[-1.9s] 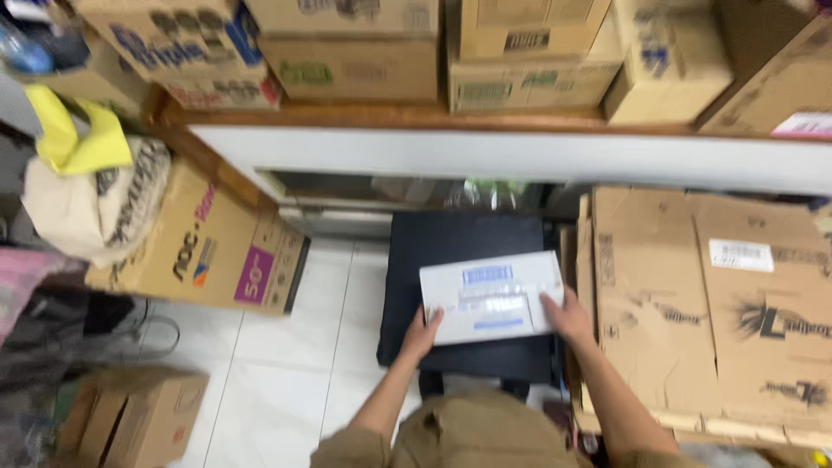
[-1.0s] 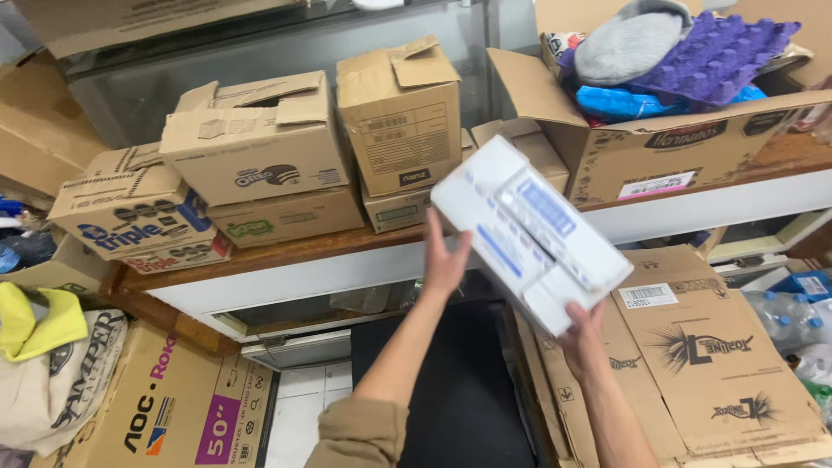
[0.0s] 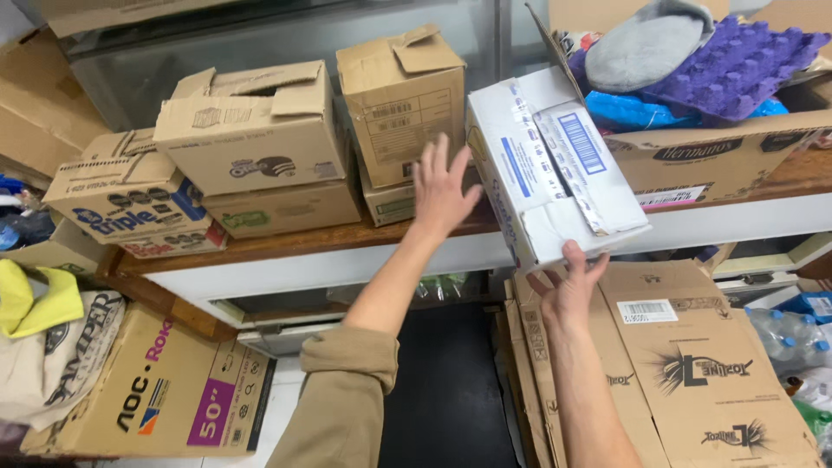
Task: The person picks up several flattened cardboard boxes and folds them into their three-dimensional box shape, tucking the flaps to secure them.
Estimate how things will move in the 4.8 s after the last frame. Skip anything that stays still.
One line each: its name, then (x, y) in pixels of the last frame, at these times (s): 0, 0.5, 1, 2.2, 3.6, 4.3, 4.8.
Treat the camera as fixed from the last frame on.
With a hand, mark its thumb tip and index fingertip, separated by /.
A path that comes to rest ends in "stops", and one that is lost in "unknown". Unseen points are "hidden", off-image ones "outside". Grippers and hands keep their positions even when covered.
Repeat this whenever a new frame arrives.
white Escolar cardboard box: (553, 169) (538, 132) (526, 133) (522, 165) stops
brown Topline cardboard box: (676, 364) (676, 364) (676, 364) (642, 377) (400, 336) (415, 363) (400, 363)
left hand: (478, 187)/(471, 149) (415, 144)/(408, 92) (417, 153)/(407, 106) (545, 359)/(529, 350) (308, 367)/(299, 334) (341, 433)/(273, 387) (332, 411)/(291, 379)
right hand: (567, 229)/(608, 248) (540, 157)/(583, 195) (550, 167)/(576, 185) (791, 403)/(798, 433) (461, 414)/(475, 381) (495, 400)/(512, 361) (482, 384)/(483, 358)

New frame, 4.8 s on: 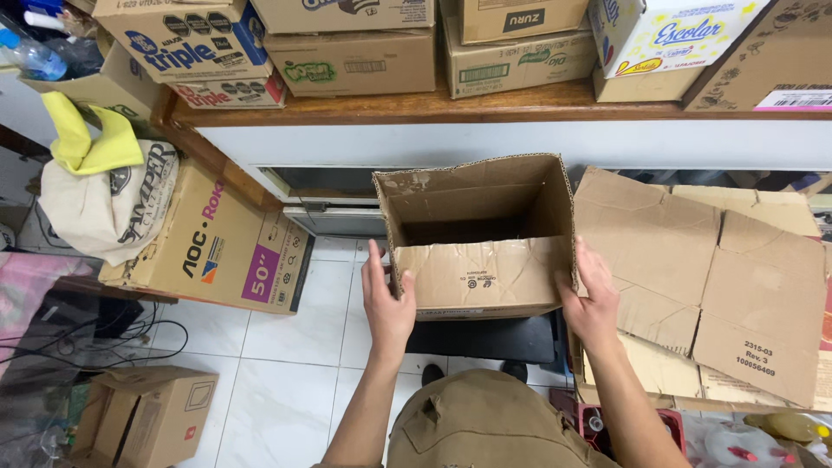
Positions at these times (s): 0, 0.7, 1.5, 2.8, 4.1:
brown Topline cardboard box: (476, 241) (473, 242) (469, 235) (466, 239) (463, 257)
left hand: (406, 275)/(368, 240) (377, 267)/(363, 252) (403, 272)/(377, 243) (412, 182)/(400, 152) (421, 263)/(408, 251)
right hand: (559, 270)/(573, 243) (588, 278)/(576, 286) (565, 272)/(577, 254) (491, 201)/(492, 152) (456, 303)/(453, 259)

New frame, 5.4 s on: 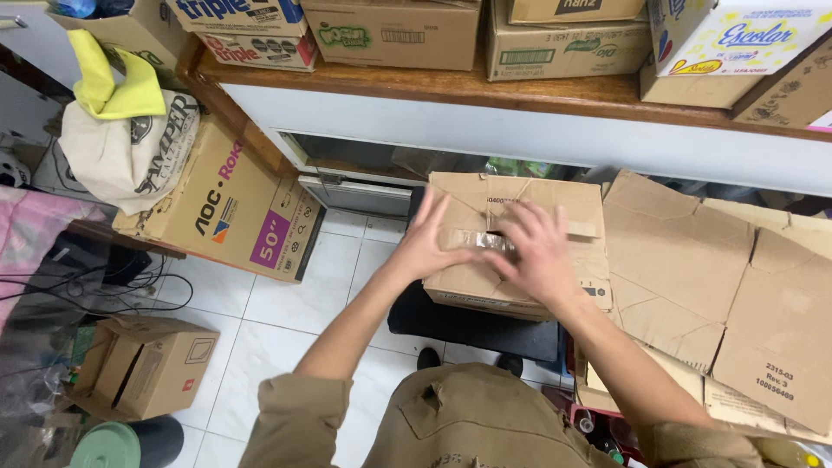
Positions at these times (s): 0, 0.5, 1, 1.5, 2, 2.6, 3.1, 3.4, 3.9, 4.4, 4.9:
brown Topline cardboard box: (517, 243) (515, 262) (502, 211) (490, 241) (505, 242) (495, 246) (487, 241) (488, 251) (489, 256) (489, 257) (496, 254)
left hand: (479, 265)/(451, 196) (404, 248)/(415, 238) (407, 257)/(415, 241) (425, 283)/(397, 243) (443, 281)/(401, 229) (449, 286)/(435, 246) (485, 167)/(462, 177) (482, 193)/(468, 197) (441, 222)/(442, 196) (444, 278)/(443, 238) (460, 271)/(442, 238)
right hand: (477, 256)/(491, 224) (642, 239)/(616, 225) (583, 249)/(579, 234) (546, 297)/(569, 256) (551, 280)/(573, 258) (558, 290)/(588, 257) (559, 292)/(552, 277) (523, 303)/(523, 282) (510, 254)/(488, 228) (446, 303)/(442, 260) (469, 312)/(475, 286)

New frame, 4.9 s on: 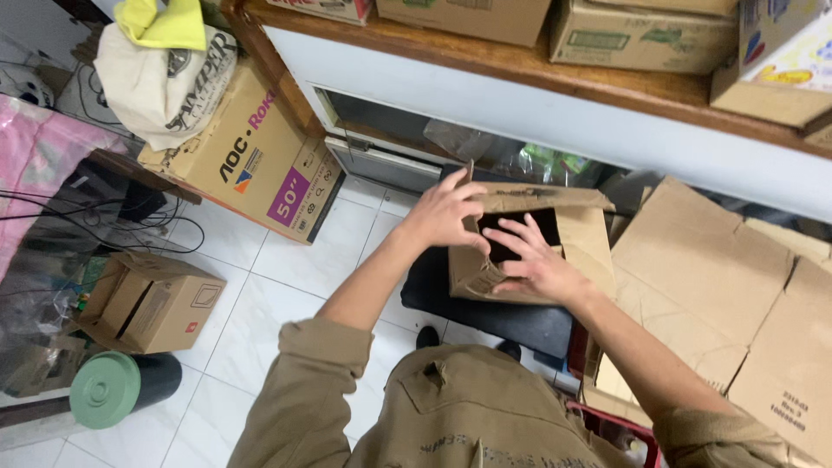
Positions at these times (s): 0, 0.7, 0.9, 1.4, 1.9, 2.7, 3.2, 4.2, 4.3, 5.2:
brown Topline cardboard box: (530, 243) (522, 243) (535, 241) (525, 236) (517, 234) (339, 231) (351, 251) (360, 253) stops
plain brown cardboard box marked Rev. 3: (728, 319) (728, 319) (728, 319) (728, 319) (728, 319) hidden hidden hidden hidden (803, 301)
left hand: (491, 255)/(476, 218) (507, 227)/(493, 223) (506, 227)/(534, 196) (498, 264)/(451, 208) (472, 271)/(439, 249) (330, 270)/(319, 269) (344, 281)/(333, 289) (362, 281)/(362, 279) (377, 268)/(380, 267) (608, 248)/(591, 238)
right hand: (492, 297)/(503, 272) (482, 309)/(491, 291) (494, 284)/(491, 250) (494, 274)/(494, 252) (564, 225)/(573, 218) (362, 201)/(362, 199) (363, 236)/(372, 221) (385, 239)/(380, 233) (412, 246)/(407, 242) (819, 381)/(819, 404)

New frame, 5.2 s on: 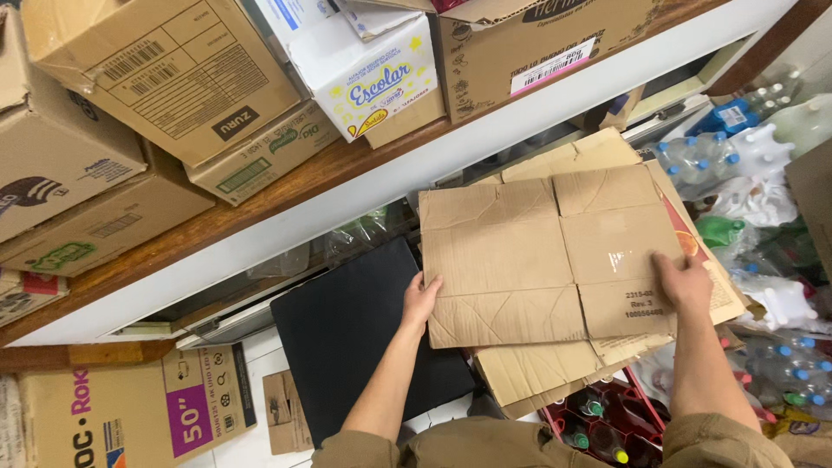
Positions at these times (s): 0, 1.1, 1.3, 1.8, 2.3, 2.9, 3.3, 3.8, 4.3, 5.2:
plain brown cardboard box marked Rev. 3: (553, 256) (287, 418) (290, 433) outside (318, 368) (265, 421) (264, 429) (250, 434) (272, 419) outside
left hand: (441, 276)/(429, 270) (310, 387)/(281, 366) (318, 416)/(293, 391) (239, 414)/(239, 400) (294, 445)/(283, 440) (378, 412)/(351, 361) (389, 379)/(346, 316) (394, 376)/(345, 301) (394, 388)/(400, 349) (247, 463)/(245, 404)
right hand: (655, 251)/(675, 261) (445, 318)/(432, 303) (426, 316)/(419, 307) (413, 399)/(419, 344) (424, 262)/(427, 246) (433, 322)/(424, 300) (428, 322)/(421, 301) (407, 354)/(411, 343) (400, 326)/(379, 288) (327, 421)/(308, 368)

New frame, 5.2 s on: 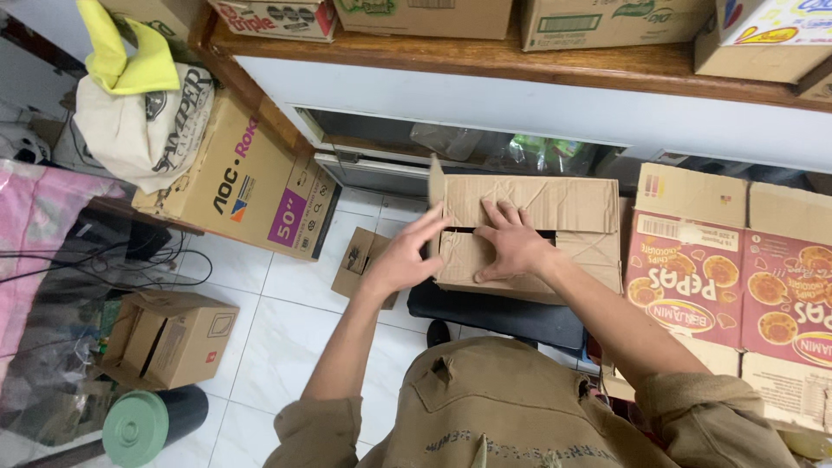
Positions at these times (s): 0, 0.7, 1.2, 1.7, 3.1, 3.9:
plain brown cardboard box marked Rev. 3: (526, 237) (531, 231) (522, 239) (542, 211) (522, 236) (518, 232)
left hand: (433, 265)/(455, 220) (483, 259)/(483, 236) (454, 213)/(424, 200) (401, 222)/(427, 220) (481, 250)/(469, 195) (469, 226)/(493, 193)
right hand: (477, 283)/(475, 233) (487, 281)/(489, 264) (566, 240)/(594, 212) (698, 237)/(647, 223) (607, 261)/(610, 242) (563, 238)/(559, 220)

